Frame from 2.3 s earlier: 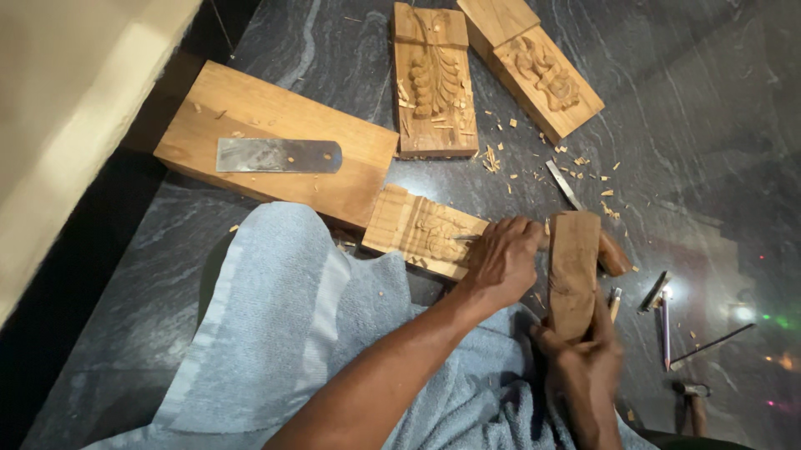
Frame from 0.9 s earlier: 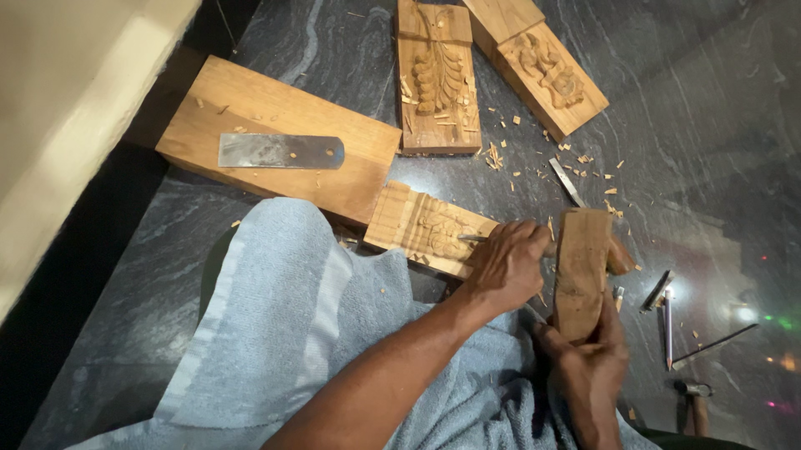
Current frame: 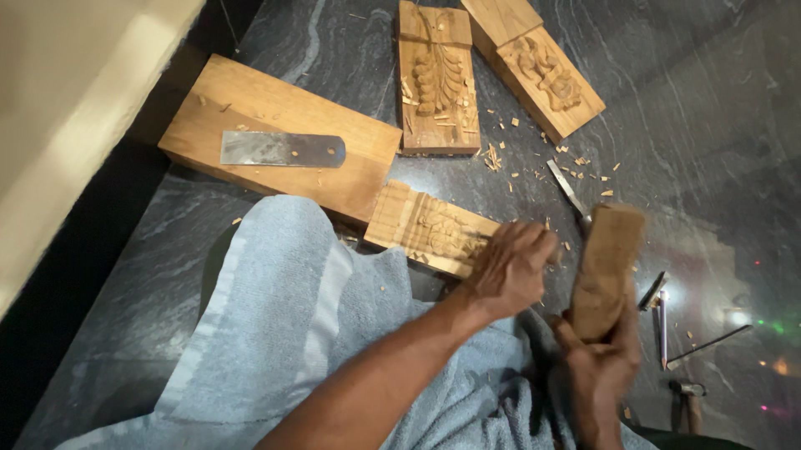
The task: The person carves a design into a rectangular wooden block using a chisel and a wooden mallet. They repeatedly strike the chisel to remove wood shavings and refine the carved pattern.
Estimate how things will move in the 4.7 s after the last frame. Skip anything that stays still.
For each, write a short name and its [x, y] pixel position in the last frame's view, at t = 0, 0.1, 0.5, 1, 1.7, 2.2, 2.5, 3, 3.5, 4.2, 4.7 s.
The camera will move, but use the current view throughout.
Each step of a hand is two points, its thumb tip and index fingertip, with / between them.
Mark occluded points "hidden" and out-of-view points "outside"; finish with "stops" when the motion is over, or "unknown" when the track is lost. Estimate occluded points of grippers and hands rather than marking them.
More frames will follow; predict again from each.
wooden block mallet: [606, 273] [615, 275] [605, 273] [584, 272] [592, 270] [570, 273] [614, 273] [605, 270] [604, 267] [580, 264] [580, 262]
left hand: [530, 261]/[546, 257] [534, 265]/[549, 262] [528, 257]/[543, 254] [526, 258]/[542, 251] [526, 254]/[540, 248] [519, 249]/[533, 247] [534, 266]/[549, 266] [531, 246]/[544, 246] [529, 243]/[542, 239] [523, 243]/[534, 234] [524, 239]/[535, 231]
right hand: [558, 320]/[618, 280] [564, 319]/[630, 280] [558, 323]/[618, 281] [545, 325]/[590, 285] [544, 319]/[606, 277] [532, 324]/[604, 276] [562, 318]/[635, 278] [556, 315]/[623, 273] [555, 314]/[623, 274] [549, 318]/[616, 267] [548, 317]/[617, 269]

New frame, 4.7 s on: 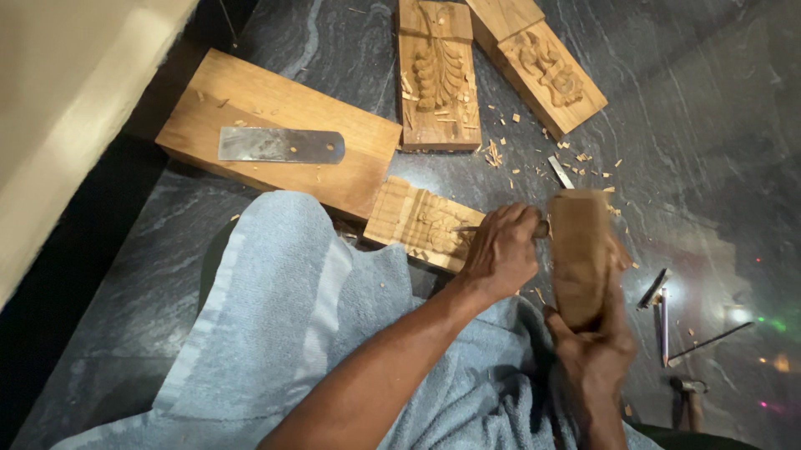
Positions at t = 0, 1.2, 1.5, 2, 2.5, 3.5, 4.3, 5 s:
wooden block mallet: [579, 259] [604, 266] [602, 270] [609, 269] [580, 270] [575, 267] [578, 269] [639, 277]
narrow carving chisel: [473, 229] [478, 236] [478, 235] [478, 238] [477, 236] [475, 233] [469, 232] [498, 239]
left hand: [524, 236]/[535, 228] [529, 257]/[541, 252] [525, 254]/[541, 248] [524, 263]/[540, 257] [525, 259]/[537, 251] [520, 251]/[537, 245] [513, 252]/[522, 250] [543, 282]/[562, 265]
right hand: [547, 313]/[617, 266] [556, 307]/[626, 269] [554, 313]/[618, 275] [557, 310]/[620, 273] [540, 317]/[576, 279] [540, 315]/[604, 267] [539, 314]/[613, 271] [572, 314]/[616, 304]

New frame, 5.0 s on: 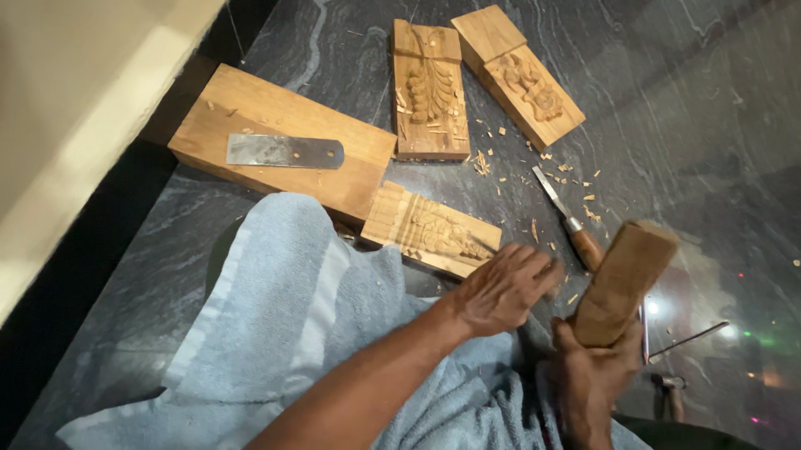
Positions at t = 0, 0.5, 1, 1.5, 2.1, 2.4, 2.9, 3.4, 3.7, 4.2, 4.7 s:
wooden block mallet: [622, 284] [612, 279] [604, 275] [565, 264] [589, 262] [588, 263] [578, 260] [567, 258] [584, 257] [565, 256] [588, 257]
narrow carving chisel: [488, 247] [477, 238] [471, 236] stops
left hand: [531, 289]/[550, 272] [521, 260]/[540, 231] [515, 252]/[533, 233] [515, 252]/[530, 242] [519, 249]/[533, 242] [520, 248]/[533, 242] [517, 251]/[532, 243] [517, 247]/[528, 236] [517, 248]/[527, 239] [515, 244]/[526, 237] [518, 248]/[531, 243]
right hand: [560, 320]/[601, 310] [554, 319]/[582, 311] [551, 314]/[587, 294] [539, 312]/[580, 265] [552, 307]/[601, 266] [550, 306]/[597, 264] [546, 306]/[576, 273] [541, 304]/[584, 263] [548, 300]/[579, 269] [543, 305]/[584, 260] [552, 302]/[601, 259]

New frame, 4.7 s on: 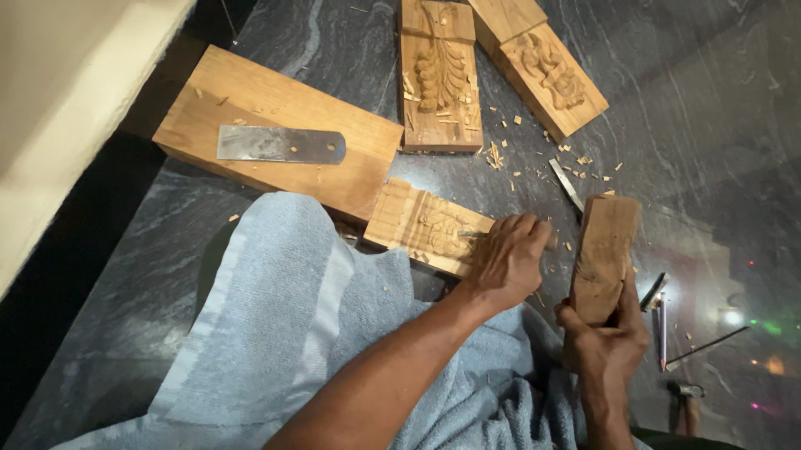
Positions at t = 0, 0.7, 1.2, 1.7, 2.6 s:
wooden block mallet: [603, 260] [585, 261] [618, 265] [602, 264] [606, 268]
left hand: [529, 249]/[543, 243] [525, 249]/[537, 242] [536, 265]/[551, 263] [527, 259]/[542, 249] [528, 254]/[544, 250]
right hand: [564, 307]/[618, 262] [550, 311]/[619, 261] [569, 310]/[633, 269] stops

